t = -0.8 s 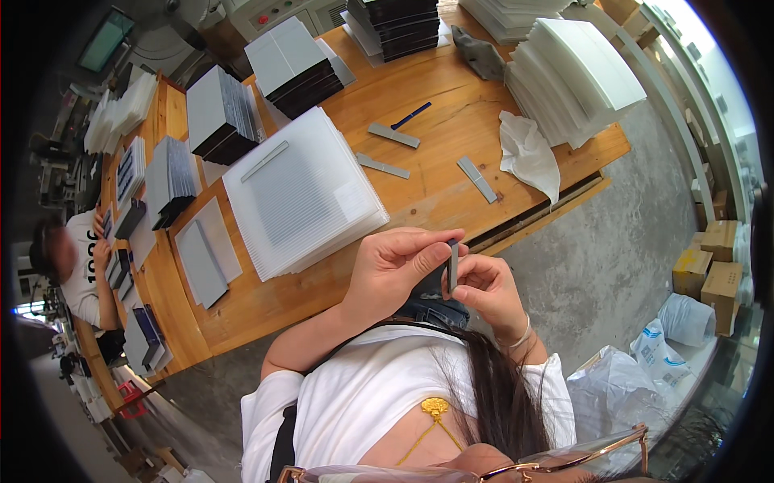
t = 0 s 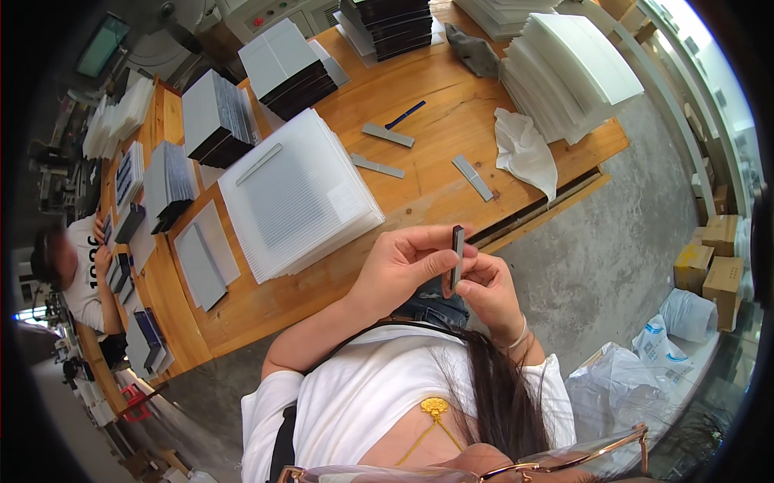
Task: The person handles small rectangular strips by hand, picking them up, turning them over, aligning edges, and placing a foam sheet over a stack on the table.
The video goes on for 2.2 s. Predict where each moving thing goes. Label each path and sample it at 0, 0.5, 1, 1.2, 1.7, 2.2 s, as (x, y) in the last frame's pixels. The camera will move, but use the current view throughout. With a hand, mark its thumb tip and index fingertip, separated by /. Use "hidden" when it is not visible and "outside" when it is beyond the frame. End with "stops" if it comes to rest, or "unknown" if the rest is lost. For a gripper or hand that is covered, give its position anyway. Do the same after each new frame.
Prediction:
left hand: (454, 252)/(467, 238) (457, 271)/(461, 255) (458, 275)/(467, 249) (458, 273)/(467, 251) (457, 267)/(470, 253) (456, 265)/(467, 249)
right hand: (455, 288)/(451, 275) (469, 265)/(475, 243) (466, 256)/(476, 240) (468, 249)/(483, 237) (471, 248)/(486, 242) (472, 247)/(486, 244)

